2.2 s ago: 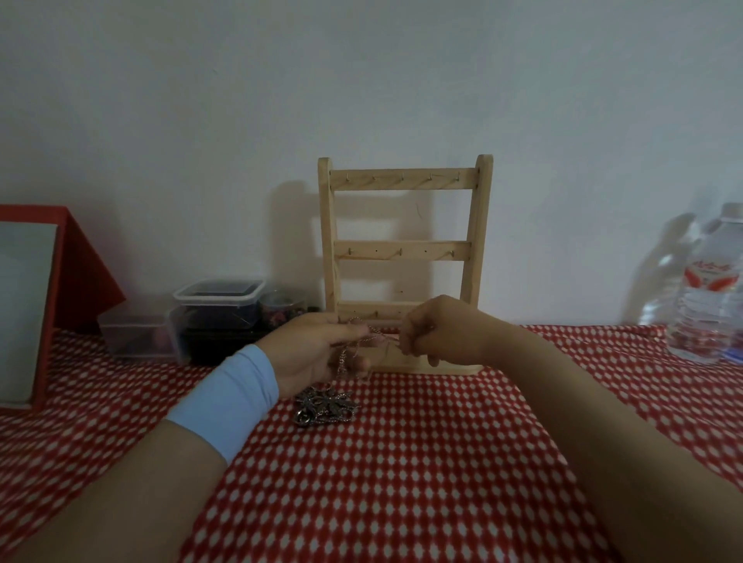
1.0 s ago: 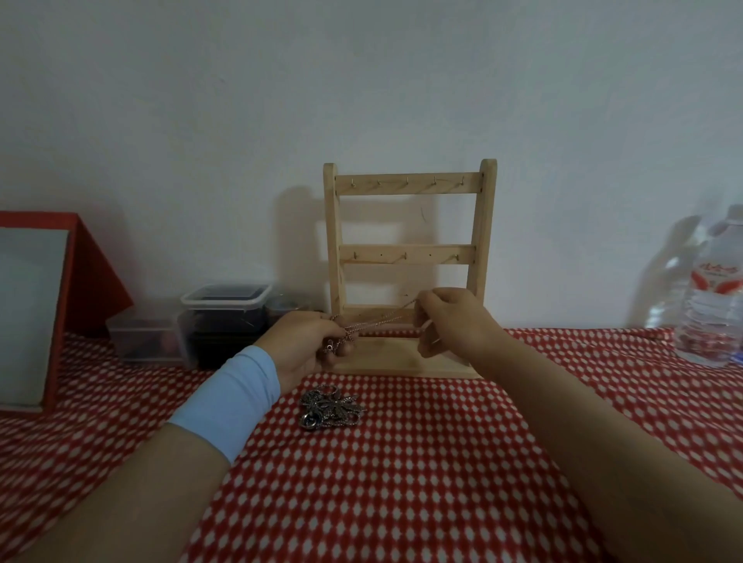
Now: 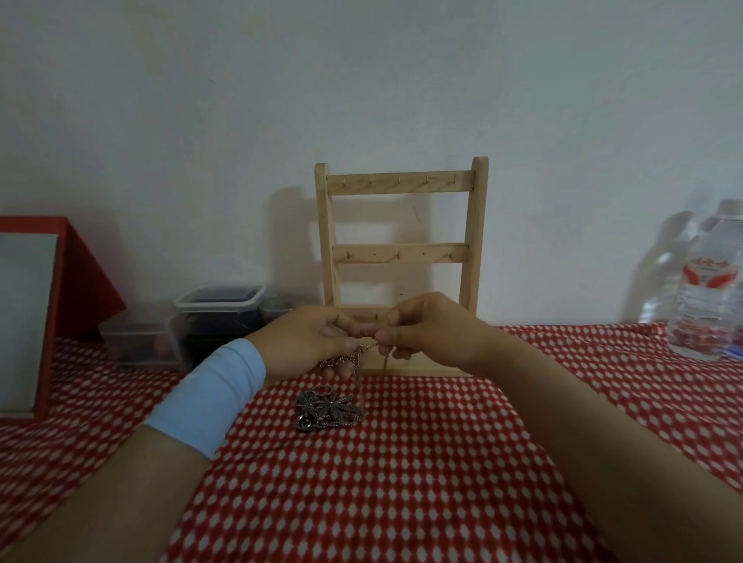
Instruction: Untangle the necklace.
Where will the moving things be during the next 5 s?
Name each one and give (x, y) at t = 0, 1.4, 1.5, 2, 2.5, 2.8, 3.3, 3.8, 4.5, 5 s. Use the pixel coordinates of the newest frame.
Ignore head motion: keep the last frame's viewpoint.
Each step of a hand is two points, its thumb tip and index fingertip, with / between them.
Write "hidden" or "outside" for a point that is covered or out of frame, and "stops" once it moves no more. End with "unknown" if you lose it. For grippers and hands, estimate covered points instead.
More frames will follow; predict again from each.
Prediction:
thin rose-gold necklace: (359, 355) (363, 329) (365, 330) (372, 328) (374, 332) (372, 367) (370, 359) (386, 364) (392, 342) (408, 329)
left hand: (358, 342)/(365, 339) (335, 325)/(358, 328) (341, 323)/(359, 335) (351, 300)/(363, 324) (359, 326)/(370, 328) (364, 349)/(380, 346) (370, 329)/(375, 324) (369, 321)/(370, 315) (383, 313)/(392, 314) (392, 302)/(412, 316)
right hand: (379, 335)/(376, 340) (383, 327)/(390, 349) (388, 322)/(395, 335) (397, 325)/(402, 320) (400, 342)/(397, 337) (410, 376)/(408, 382) (373, 351)/(371, 355) (388, 358)/(386, 369) (395, 311)/(382, 334) (417, 319)/(403, 339)

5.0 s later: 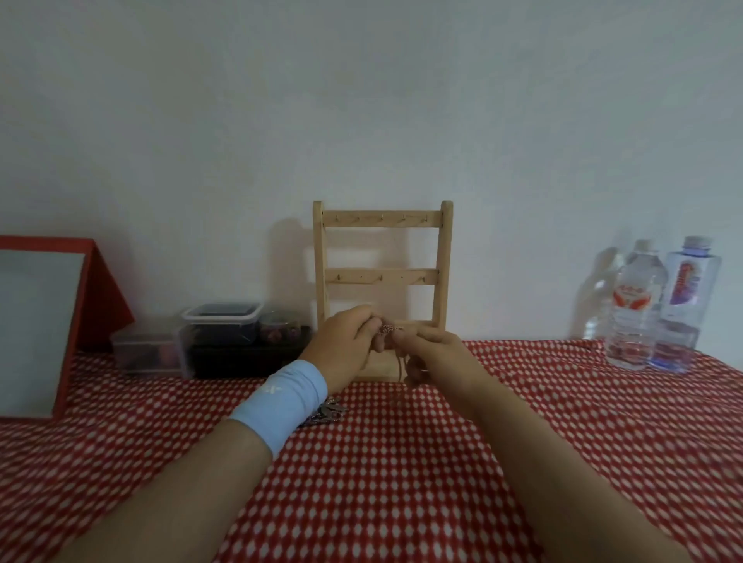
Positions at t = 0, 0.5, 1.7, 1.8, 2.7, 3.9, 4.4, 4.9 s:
thin rose-gold necklace: (388, 338) (390, 369) (378, 386) (381, 383) (378, 387) (371, 386) (370, 346) (360, 354)
left hand: (375, 316)/(391, 327) (385, 357)/(390, 365) (368, 349)/(373, 349) (361, 345)/(367, 347) (367, 357)/(381, 371) (367, 354)/(377, 362) (346, 340)/(351, 356) (348, 340)/(349, 368)
right hand: (395, 330)/(384, 347) (391, 358)/(384, 360) (374, 374)/(369, 369) (380, 367)/(374, 369) (372, 367)/(366, 369) (375, 365)/(368, 359) (394, 350)/(388, 352) (392, 333)/(390, 345)

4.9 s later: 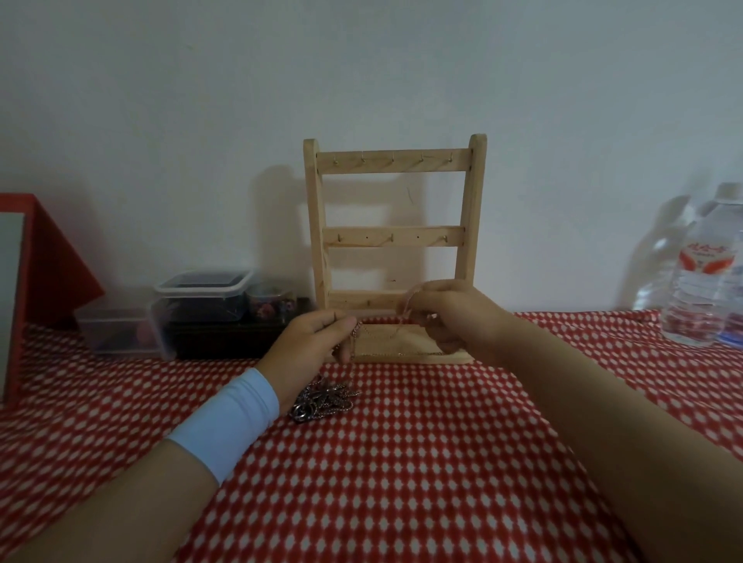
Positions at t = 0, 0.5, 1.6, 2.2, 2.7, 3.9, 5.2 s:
thin rose-gold necklace: (367, 332) (381, 362) (372, 333) (383, 333) (393, 335) (383, 378) (371, 332)
left hand: (351, 315)/(353, 349) (372, 320)/(390, 330) (355, 312)/(353, 334) (327, 290)/(355, 300) (293, 264)/(295, 285) (380, 369)/(378, 372) (362, 314)/(375, 321)
right hand: (406, 306)/(403, 321) (401, 324)/(386, 336) (397, 304)/(386, 312) (404, 292)/(410, 308) (419, 333)/(406, 346) (409, 347)/(404, 341) (377, 310)/(370, 322)

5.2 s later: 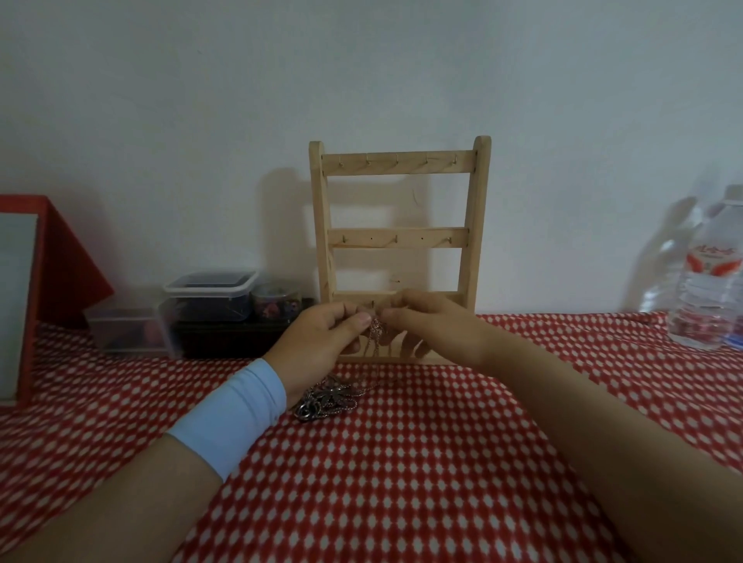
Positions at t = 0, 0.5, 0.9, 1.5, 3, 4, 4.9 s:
thin rose-gold necklace: (375, 332) (376, 328) (375, 348) (370, 347) (368, 349) (363, 327) (371, 336)
left hand: (366, 314)/(379, 322) (375, 329)/(384, 324) (371, 330)/(387, 340) (375, 323)/(388, 331) (361, 325)/(381, 337) (357, 307)/(379, 317) (373, 333)/(379, 316)
right hand: (381, 311)/(374, 323) (383, 322)/(381, 329) (382, 327)/(377, 339) (374, 311)/(380, 321) (380, 340)/(384, 354) (397, 318)/(381, 323) (378, 313)/(377, 331)

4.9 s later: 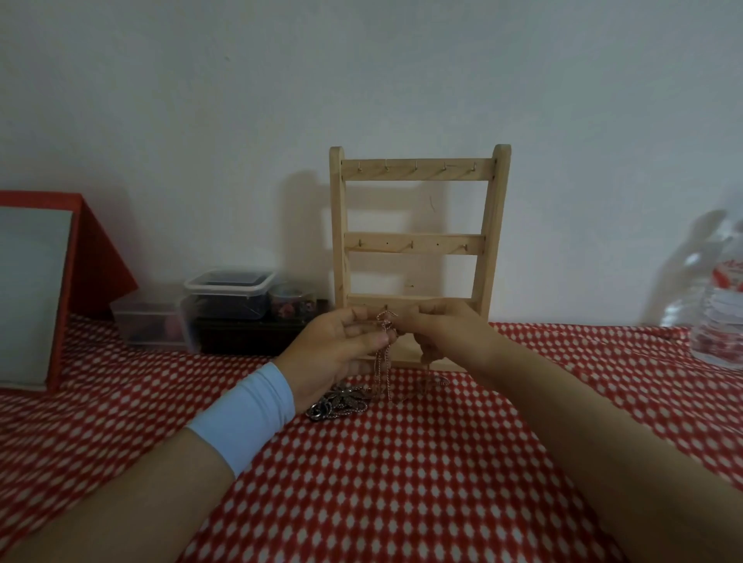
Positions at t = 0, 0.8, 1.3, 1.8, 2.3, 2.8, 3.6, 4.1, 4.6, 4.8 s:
thin rose-gold necklace: (384, 340) (390, 367) (388, 356) (397, 346) (400, 297) (394, 390) (389, 349) (393, 354) (393, 347) (393, 344)
left hand: (386, 337)/(392, 320) (386, 346)/(387, 338) (387, 345)/(395, 350) (358, 301)/(360, 321) (345, 286)/(339, 296) (339, 353)/(328, 372) (385, 345)/(392, 344) (375, 335)/(384, 343) (370, 333)/(379, 347) (376, 327)/(380, 313)
right hand: (391, 318)/(390, 335) (388, 341)/(389, 355) (394, 316)/(396, 343) (387, 325)/(406, 340) (415, 307)/(418, 322) (441, 370)/(442, 373) (392, 342)/(387, 350) (389, 330)/(390, 347) (384, 316)/(378, 337) (380, 316)/(381, 336)

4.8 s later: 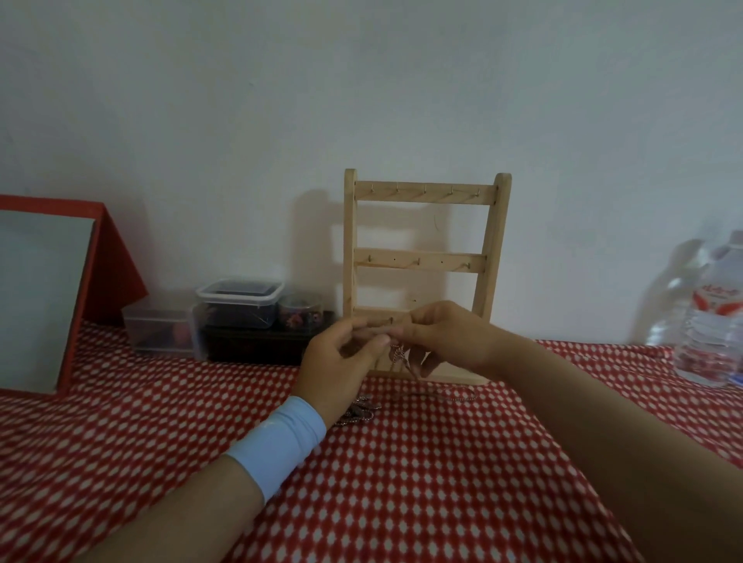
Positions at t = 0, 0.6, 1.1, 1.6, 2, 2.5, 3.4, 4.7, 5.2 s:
thin rose-gold necklace: (401, 355) (383, 344) (387, 298) (413, 284) (407, 267) (391, 250) (382, 249) (368, 281) (403, 314)
left hand: (384, 338)/(388, 325) (374, 324)/(372, 326) (378, 267)/(382, 271) (409, 254)/(414, 265) (403, 267)/(399, 283) (391, 258)/(387, 274) (312, 252)/(350, 243) (385, 251)/(383, 260) (411, 252)/(413, 284)
right hand: (389, 328)/(389, 347) (381, 325)/(383, 334) (390, 282)/(397, 299) (419, 243)/(402, 267) (431, 229)/(432, 252) (421, 228)/(418, 248) (423, 235)/(456, 263) (388, 268)/(385, 278) (406, 237)/(403, 251)

